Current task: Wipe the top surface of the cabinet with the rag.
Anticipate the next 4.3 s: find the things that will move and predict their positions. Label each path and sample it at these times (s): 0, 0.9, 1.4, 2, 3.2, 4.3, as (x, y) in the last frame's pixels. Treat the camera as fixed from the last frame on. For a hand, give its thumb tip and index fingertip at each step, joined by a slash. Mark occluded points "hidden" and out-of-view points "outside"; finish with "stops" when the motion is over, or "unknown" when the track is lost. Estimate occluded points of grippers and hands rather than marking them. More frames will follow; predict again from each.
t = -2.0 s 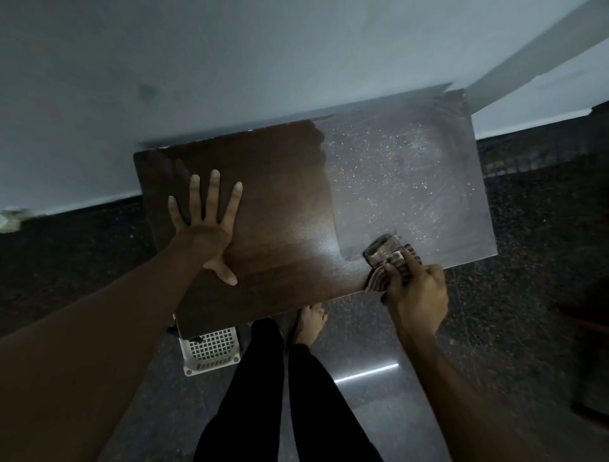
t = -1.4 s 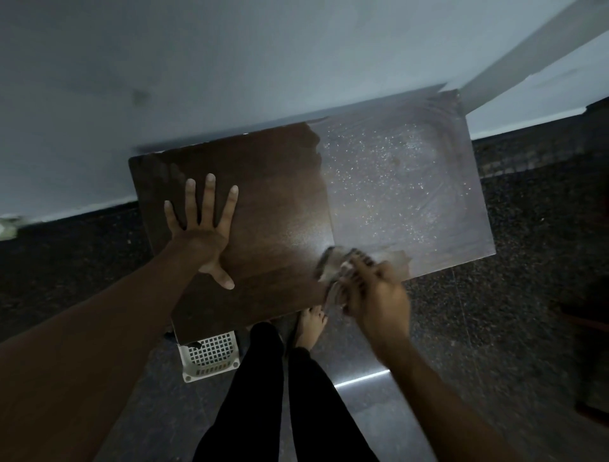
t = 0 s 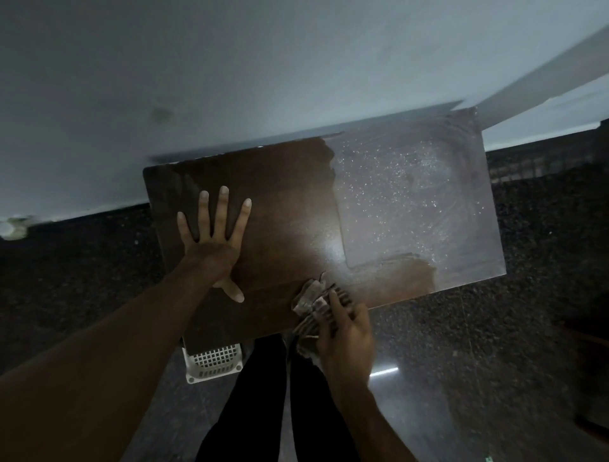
striped brown and white rag: (318, 305) (337, 286) (341, 263) (393, 219) (312, 275) (330, 207)
right hand: (316, 322)/(327, 292) (339, 293)/(338, 275) (341, 272)/(341, 257) (406, 225)/(420, 203) (324, 294)/(322, 255) (345, 209)/(338, 189)

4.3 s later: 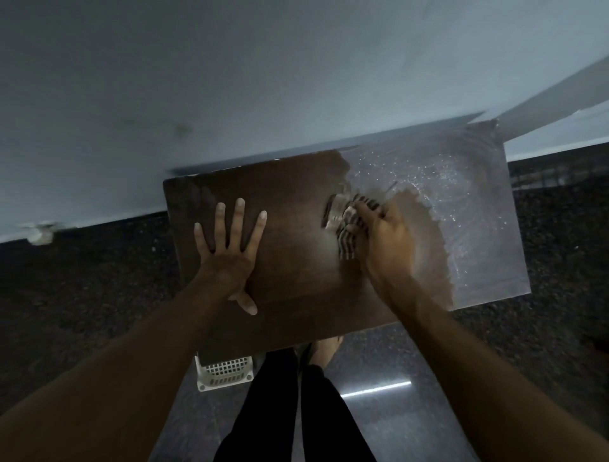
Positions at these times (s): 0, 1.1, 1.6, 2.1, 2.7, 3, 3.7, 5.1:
striped brown and white rag: (346, 220) (298, 273) (165, 230) (185, 195) (248, 239) (229, 255) (227, 268) (368, 209)
left hand: (257, 321)/(254, 210) (243, 305)/(216, 229) (147, 241)/(127, 207) (131, 233)/(126, 194) (195, 219)/(196, 179) (213, 219)/(210, 176) (219, 241)/(211, 176) (277, 276)/(225, 175)
right hand: (361, 223)/(354, 202) (314, 283)/(303, 252) (174, 245)/(167, 210) (193, 195)/(194, 173) (244, 239)/(252, 235) (243, 267)/(238, 233) (241, 282)/(237, 250) (382, 211)/(387, 194)

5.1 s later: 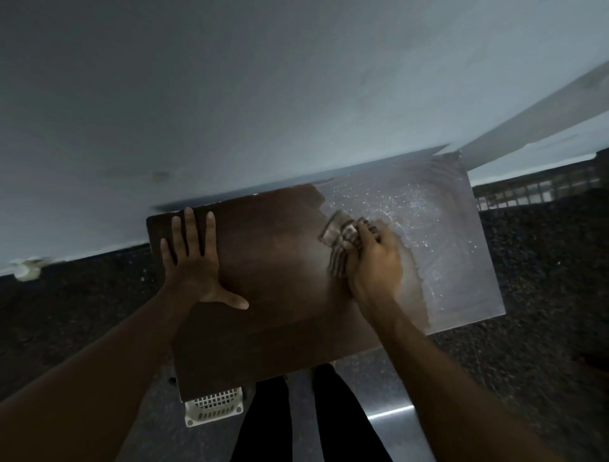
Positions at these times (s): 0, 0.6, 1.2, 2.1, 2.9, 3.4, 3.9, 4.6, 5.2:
striped brown and white rag: (344, 238) (349, 223) (341, 219) (315, 195) (311, 200) (242, 205) (363, 194) (298, 289) (252, 273)
right hand: (356, 239)/(361, 223) (353, 231)/(361, 212) (349, 226)/(351, 199) (323, 197)/(331, 179) (321, 202)/(326, 176) (253, 212)/(256, 193) (373, 194)/(378, 173) (299, 299)/(301, 277) (254, 288)/(264, 246)

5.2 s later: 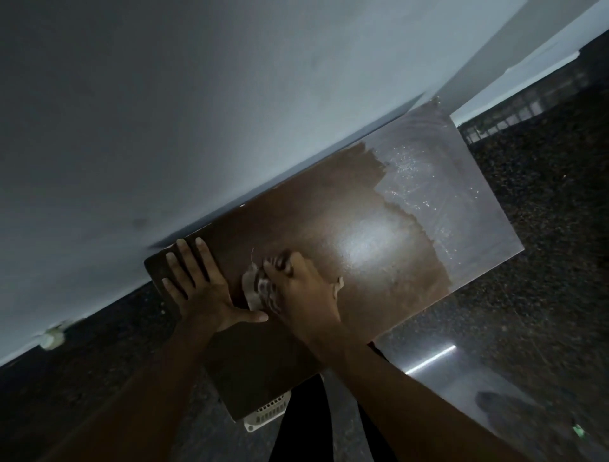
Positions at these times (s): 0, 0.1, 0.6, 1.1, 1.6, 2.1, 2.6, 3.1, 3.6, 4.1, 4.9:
striped brown and white rag: (263, 285) (284, 306) (363, 203) (392, 245) (360, 189) (389, 229) (380, 187) (433, 271) (343, 152) (439, 286) (350, 197)
left hand: (276, 319)/(197, 239) (276, 322)/(200, 240) (279, 324)/(201, 240) (358, 311)/(292, 220) (355, 309)/(292, 218) (356, 308)/(291, 217) (359, 309)/(293, 218) (360, 309)/(293, 217) (353, 303)/(293, 215) (359, 306)/(293, 216) (356, 308)/(292, 216)
right hand: (269, 300)/(266, 255) (294, 325)/(286, 278) (378, 206)/(367, 186) (411, 263)/(403, 227) (372, 201)/(375, 164) (397, 241)/(403, 213) (387, 201)/(400, 173) (437, 291)/(446, 266) (356, 158)/(362, 140) (449, 306)/(455, 277) (363, 215)/(364, 176)

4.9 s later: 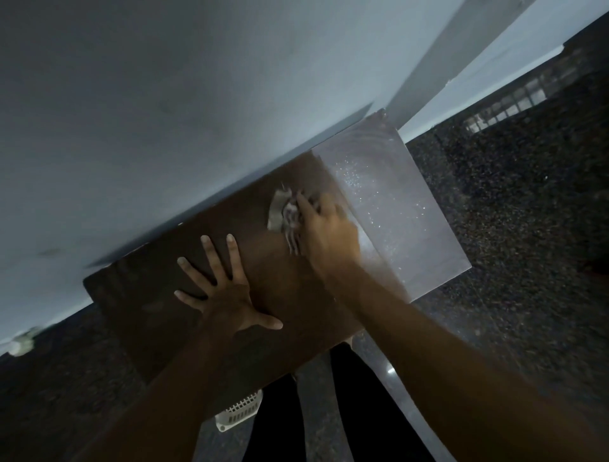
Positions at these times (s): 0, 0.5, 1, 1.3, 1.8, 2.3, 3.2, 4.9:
striped brown and white rag: (288, 215) (350, 261) (294, 262) (320, 176) (313, 206) (288, 234) (359, 138) (322, 235)
right hand: (302, 234)/(303, 193) (363, 282)/(364, 245) (311, 278)/(297, 240) (330, 174)/(332, 153) (325, 204)/(315, 181) (301, 236)/(292, 207) (374, 130)/(380, 123) (341, 227)/(326, 210)

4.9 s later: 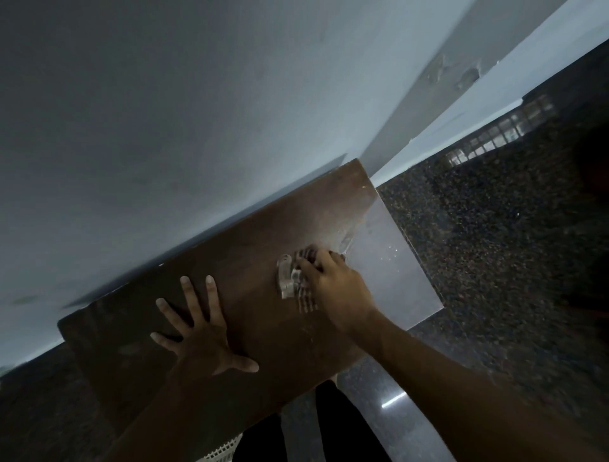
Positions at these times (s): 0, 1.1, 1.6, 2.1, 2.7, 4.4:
striped brown and white rag: (298, 277) (356, 200) (309, 326) (302, 226) (252, 288) (52, 377)
left hand: (268, 374)/(206, 280) (266, 373)/(206, 279) (266, 373)/(205, 278) (260, 372)/(204, 279) (197, 370)/(172, 327) (7, 378)/(7, 344)
right hand: (316, 270)/(303, 253) (370, 199)/(373, 187) (328, 333)/(312, 310) (310, 220)/(318, 213) (263, 287)/(255, 268) (73, 378)/(67, 355)

